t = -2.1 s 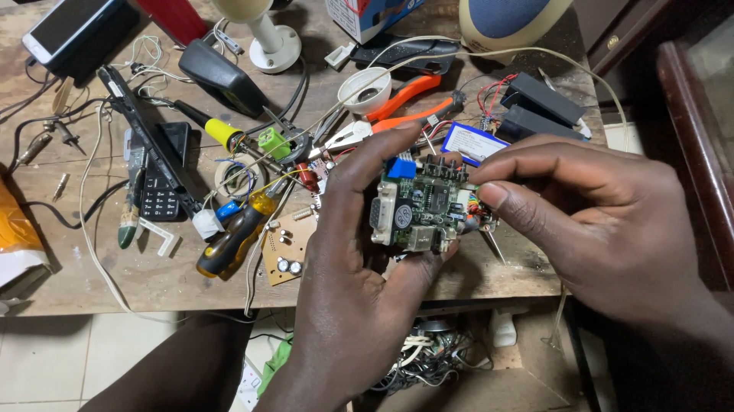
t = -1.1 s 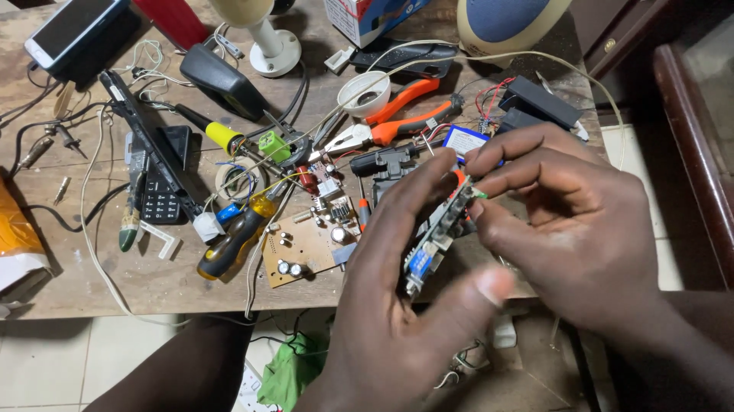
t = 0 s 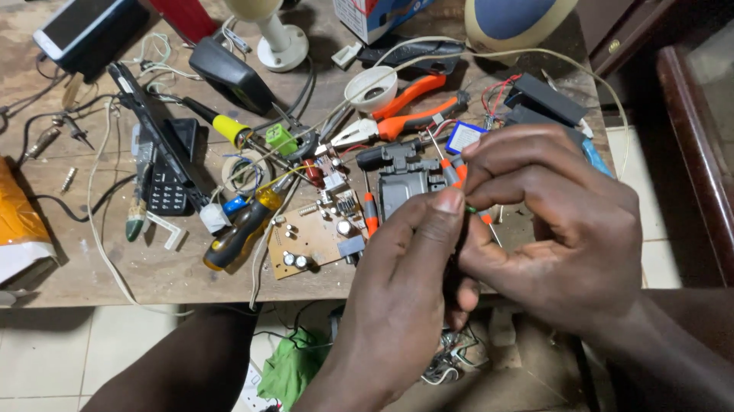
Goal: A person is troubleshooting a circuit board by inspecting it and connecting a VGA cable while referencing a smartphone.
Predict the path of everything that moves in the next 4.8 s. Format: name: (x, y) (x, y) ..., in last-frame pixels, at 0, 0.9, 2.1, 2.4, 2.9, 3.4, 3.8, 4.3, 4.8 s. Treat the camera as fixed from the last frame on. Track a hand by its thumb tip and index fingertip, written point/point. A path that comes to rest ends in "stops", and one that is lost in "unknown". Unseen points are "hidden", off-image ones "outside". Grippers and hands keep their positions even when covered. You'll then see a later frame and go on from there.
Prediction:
green circuit board with VGA connector: (459, 235) (441, 255) (441, 244) (440, 239) (434, 233) (432, 242) (432, 246) (459, 264) (457, 267)
left hand: (444, 200)/(477, 230) (431, 206)/(472, 197) (497, 244)/(488, 237) (474, 222)/(479, 211) (477, 217)/(495, 218) (478, 231)/(496, 213) (479, 235)/(496, 219) (478, 248)/(503, 237) (470, 244)/(491, 235)
right hand: (462, 222)/(474, 207) (502, 192)/(494, 149) (531, 211)/(525, 188) (522, 210)/(504, 164) (525, 209)/(511, 158) (528, 224)/(508, 193) (525, 238)/(506, 208) (532, 244)/(514, 215) (532, 221)/(500, 202)

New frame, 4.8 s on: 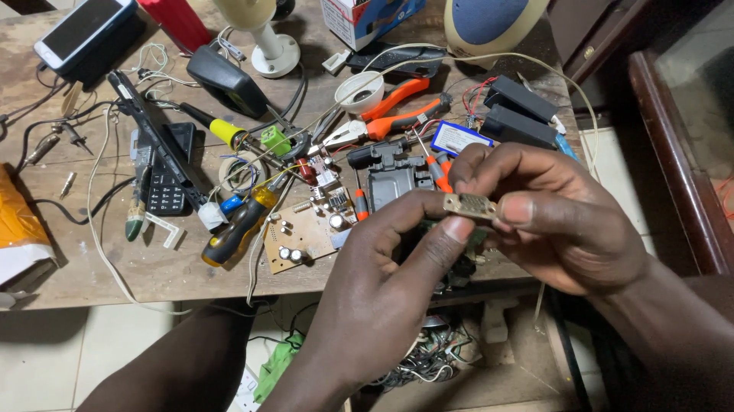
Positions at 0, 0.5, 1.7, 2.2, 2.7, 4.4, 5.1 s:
green circuit board with VGA connector: (445, 254) (334, 206) hidden hidden (63, 165) hidden (289, 183)
tangled bunch of black and white wires: (427, 355) (427, 355) (382, 364) (440, 356) (479, 334) (477, 368) (491, 367)
coiled gray VGA cable: hidden hidden hidden (485, 379) (549, 362) hidden hidden
left hand: (456, 232)/(476, 225) (277, 165)/(313, 145) unknown
right hand: (511, 211)/(482, 194) (565, 163)/(530, 161) (405, 377)/(399, 349) (460, 335)/(465, 316) (534, 299)/(538, 306) (551, 359)/(525, 318) (562, 360)/(533, 335)

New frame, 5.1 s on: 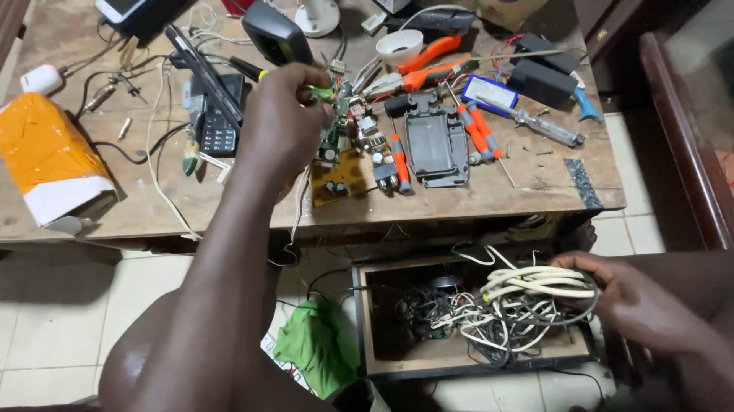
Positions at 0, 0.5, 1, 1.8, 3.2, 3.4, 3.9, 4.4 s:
tangled bunch of black and white wires: (505, 307) (502, 306) (496, 317) (498, 333) (487, 320) (489, 322) (481, 323) (476, 316)
left hand: (329, 110)/(329, 87) (326, 92)/(315, 74) (430, 276)/(433, 273) (488, 313)/(495, 320) (469, 294)/(465, 274) (471, 294)/(466, 279) (495, 310)/(482, 285) (424, 282)/(427, 279)
right hand: (570, 301)/(543, 282) (555, 297)/(542, 270) (547, 301)/(527, 273) (529, 324)/(508, 281) (504, 305)/(500, 289) (496, 304)/(500, 292) (497, 295)/(498, 264) (516, 296)/(514, 258)

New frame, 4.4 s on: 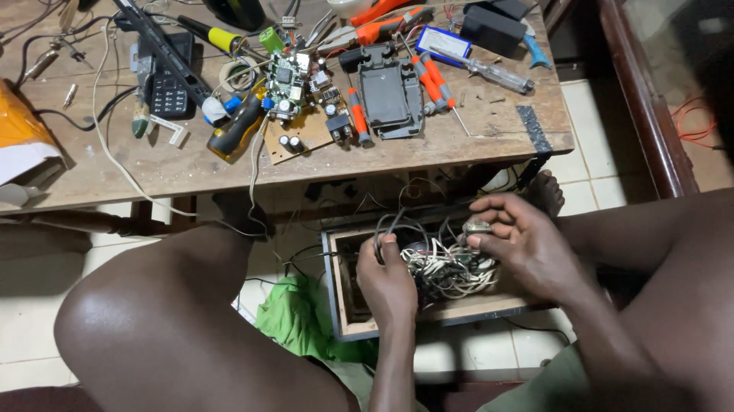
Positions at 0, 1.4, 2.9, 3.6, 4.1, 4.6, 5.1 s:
tangled bunch of black and white wires: (442, 269) (444, 267) (456, 266) (438, 265) (447, 270) (452, 271) (456, 270)
coiled gray VGA cable: (430, 235) (480, 262) (494, 241) (507, 239) (470, 229) (497, 254) (521, 231)
left hand: (390, 240)/(395, 239) (460, 259)/(463, 251) (439, 256)/(448, 234) (470, 270)/(475, 266) (456, 255)/(466, 241) (409, 236)/(415, 225) (413, 243)/(424, 239)
right hand: (478, 245)/(475, 210) (476, 250)/(468, 230) (524, 219)/(509, 206) (507, 207)/(511, 172) (476, 257)/(479, 222) (482, 252)/(490, 208) (501, 236)/(510, 225)

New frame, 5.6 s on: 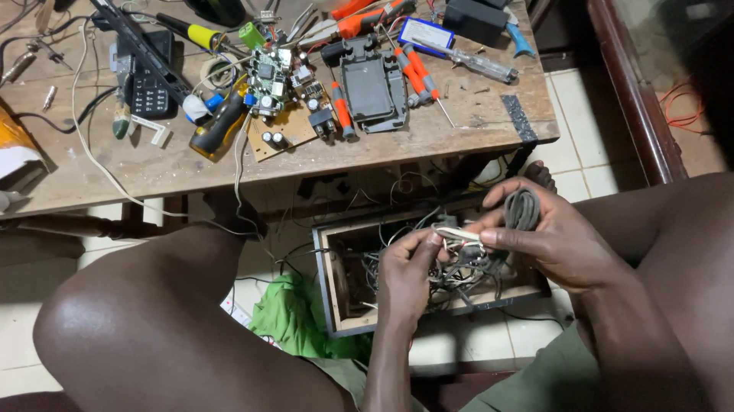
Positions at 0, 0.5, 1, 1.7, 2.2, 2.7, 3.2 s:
tangled bunch of black and white wires: (447, 265) (445, 272) (456, 270) (426, 266) (426, 268) (424, 265) (432, 268)
coiled gray VGA cable: (516, 227) (505, 241) (522, 229) (530, 213) (555, 211) (554, 221) (555, 218)
left hand: (437, 240)/(449, 234) (430, 241)/(409, 214) (431, 254)/(450, 236) (488, 272)/(476, 244) (444, 263)/(458, 263) (469, 263)/(481, 251) (463, 250)/(464, 243)
right hand: (490, 240)/(491, 205) (482, 268)/(480, 250) (499, 255)/(506, 227) (526, 215)/(529, 195) (557, 208)/(557, 186) (558, 208)/(558, 191) (555, 212)/(557, 193)

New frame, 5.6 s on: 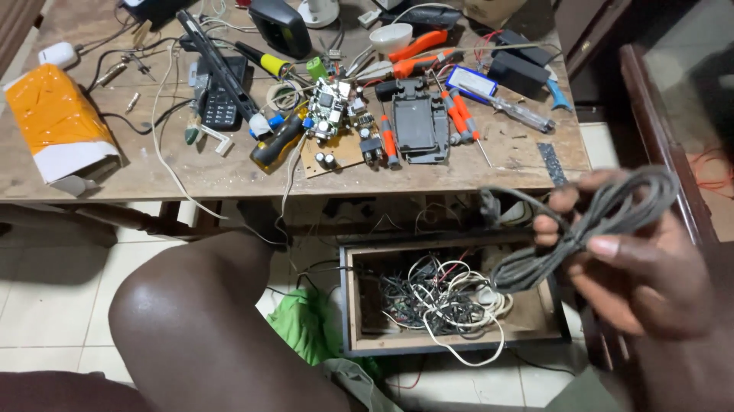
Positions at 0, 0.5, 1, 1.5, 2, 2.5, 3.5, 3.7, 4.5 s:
coiled gray VGA cable: (583, 229) (537, 131) (489, 122) (475, 123) (478, 126) (482, 131) (435, 60) (403, 47) (472, 85)
left hand: (423, 392)/(440, 346) (501, 179)/(503, 144) (483, 165)/(482, 109) (467, 141)/(468, 126) (468, 142)/(476, 116) (468, 148)/(475, 133) (413, 81)/(418, 60) (390, 76)/(385, 48) (469, 119)/(457, 95)
right hand: (593, 248)/(579, 176) (541, 153)/(541, 56) (497, 157)/(501, 118) (499, 147)/(488, 125) (501, 150)/(487, 160) (509, 149)/(507, 132) (545, 128)/(544, 112) (506, 153)/(489, 127) (538, 161)/(536, 123)

